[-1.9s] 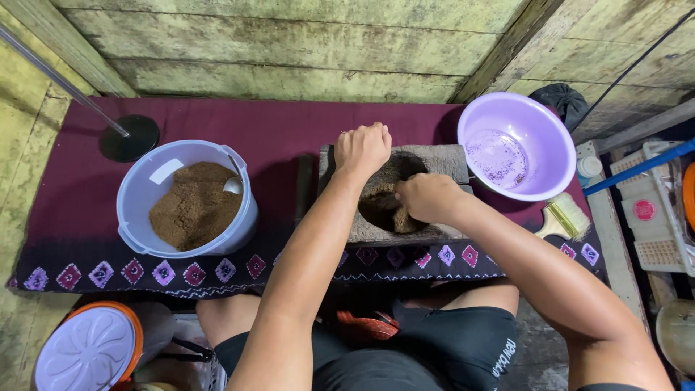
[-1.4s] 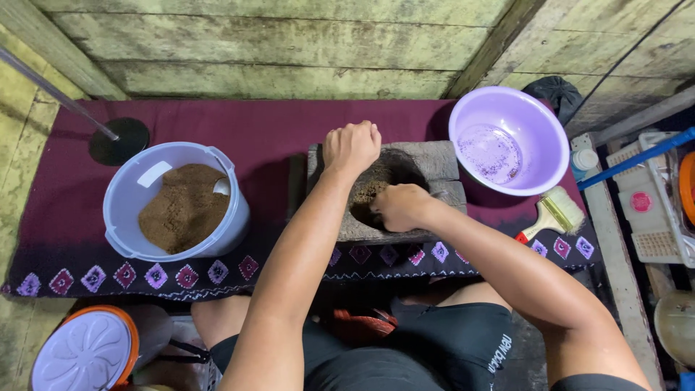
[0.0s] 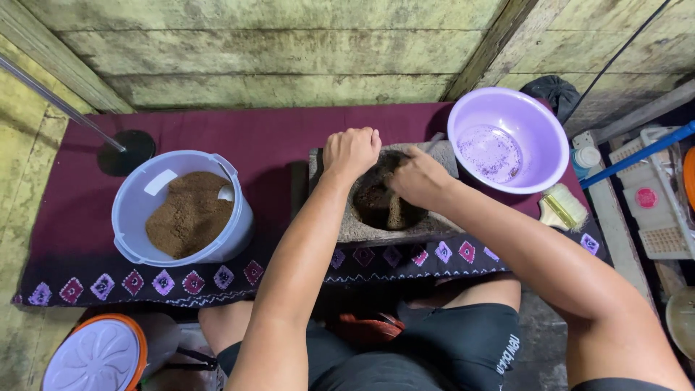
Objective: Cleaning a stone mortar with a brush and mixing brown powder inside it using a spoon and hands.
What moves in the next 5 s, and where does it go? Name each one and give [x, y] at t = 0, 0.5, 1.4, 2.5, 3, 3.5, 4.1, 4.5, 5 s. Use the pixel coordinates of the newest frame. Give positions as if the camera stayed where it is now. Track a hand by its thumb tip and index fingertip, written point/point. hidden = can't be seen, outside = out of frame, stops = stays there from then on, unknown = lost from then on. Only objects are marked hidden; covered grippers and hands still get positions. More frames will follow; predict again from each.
metal spoon: [418, 157] [391, 196] [413, 176] hidden hidden [383, 175] [383, 189] hidden hidden
right hand: [404, 182]/[414, 187] [395, 193]/[403, 196] [397, 179]/[394, 172] [389, 200]/[400, 206] [395, 201]/[404, 207] [386, 180]/[390, 182] [392, 192]/[401, 198] stops

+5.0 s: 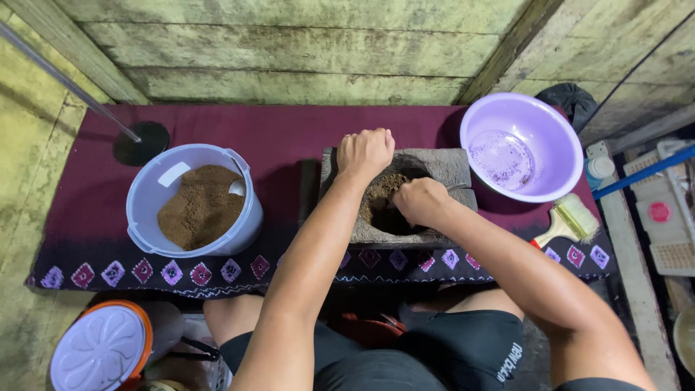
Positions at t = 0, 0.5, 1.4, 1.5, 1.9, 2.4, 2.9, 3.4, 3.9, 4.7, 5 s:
metal spoon: hidden hidden [426, 194] [432, 193] [430, 186] [427, 178] [440, 187] [441, 189] [442, 190] [423, 188] [419, 189]
right hand: [403, 198]/[413, 205] [388, 199]/[396, 205] [396, 206]/[404, 212] [396, 206]/[406, 213] [389, 189]/[403, 203] [395, 192]/[403, 196] [405, 205]/[414, 211] [400, 191]/[407, 197] [403, 204]/[411, 211] [384, 194]/[389, 202] [398, 209]/[404, 218]

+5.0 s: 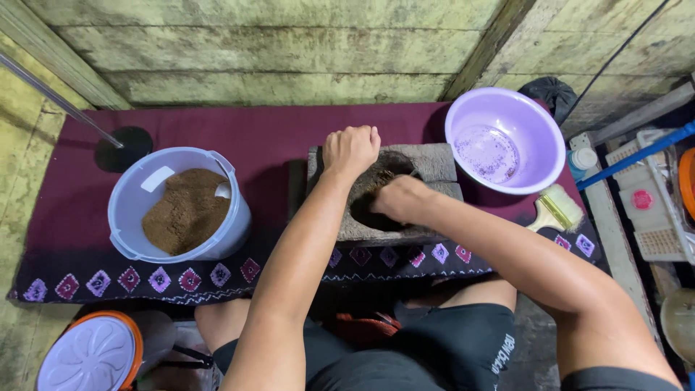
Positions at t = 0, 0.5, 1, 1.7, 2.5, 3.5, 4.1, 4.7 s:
metal spoon: [405, 186] [398, 188] [390, 190] [377, 196] hidden [418, 196] [387, 197] [398, 186]
left hand: [375, 133]/[368, 145] [372, 132]/[369, 145] [374, 132]/[367, 144] [373, 133]/[368, 145] [375, 133]/[367, 144] [372, 132]/[369, 145] [376, 134]/[369, 144] [372, 123]/[367, 129]
right hand: [385, 206]/[391, 215] [389, 213]/[389, 215] [391, 203]/[378, 179] [391, 204]/[392, 204] [405, 206]/[390, 211] [376, 206]/[385, 212] [399, 186]/[410, 193] [401, 183]/[400, 185]

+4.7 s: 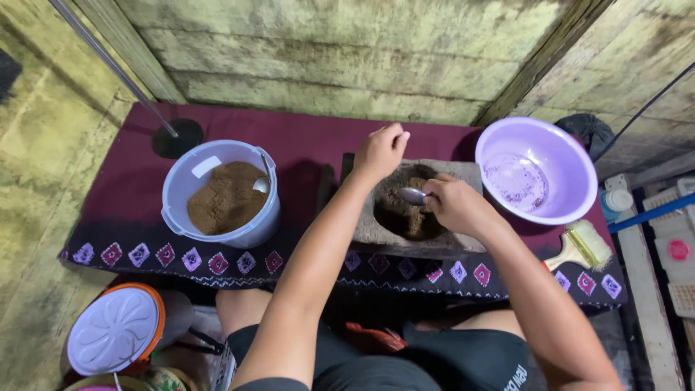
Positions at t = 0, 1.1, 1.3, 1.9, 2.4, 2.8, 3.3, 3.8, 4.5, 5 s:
metal spoon: [426, 199] hidden hidden hidden [379, 206] [376, 208] [374, 209] [371, 206] hidden hidden
left hand: [407, 137]/[401, 143] [418, 195]/[420, 187] [424, 182]/[422, 179] [415, 215]/[406, 220] [416, 217]/[405, 224] [403, 221]/[389, 222] [422, 199]/[418, 203] [414, 215]/[409, 220] [410, 226]/[396, 230] [398, 214]/[385, 215]
right hand: [428, 196]/[427, 198] [458, 189]/[457, 180] [454, 194]/[456, 184] [449, 190]/[458, 162] stops

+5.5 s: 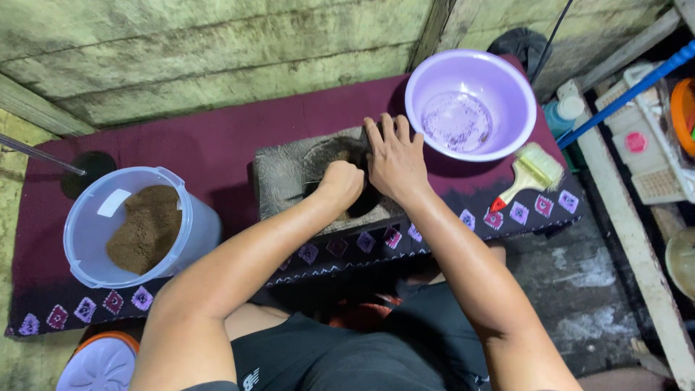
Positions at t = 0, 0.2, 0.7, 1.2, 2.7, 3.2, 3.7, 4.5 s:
metal spoon: [306, 194] [309, 192] [311, 193] hidden hidden [320, 148] [339, 151] [353, 173]
left hand: [355, 181]/[348, 187] [358, 185]/[354, 187] [361, 191]/[355, 197] [363, 200]/[352, 205] [312, 168]/[311, 168] [325, 153]/[316, 157] [328, 139]/[322, 162] [300, 110]/[304, 123]
right hand: [371, 159]/[369, 120] [371, 159]/[369, 120] [371, 160]/[370, 122] [371, 159]/[369, 122] [370, 154]/[368, 145] [366, 154]/[363, 148] [341, 156]/[327, 146] [365, 176]/[373, 184]

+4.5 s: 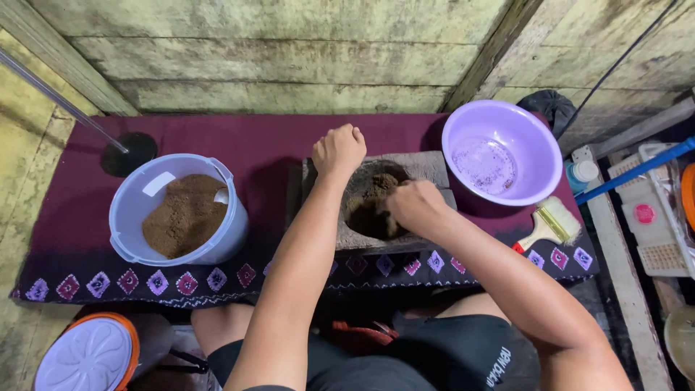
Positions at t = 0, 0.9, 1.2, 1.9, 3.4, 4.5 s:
metal spoon: [391, 195] [375, 201] [369, 203] [409, 195] [372, 200] hidden
right hand: [402, 201]/[408, 209] [396, 186]/[403, 194] [378, 202]/[391, 215] [375, 216]/[386, 225] [383, 200]/[390, 204] [379, 190]/[385, 197]

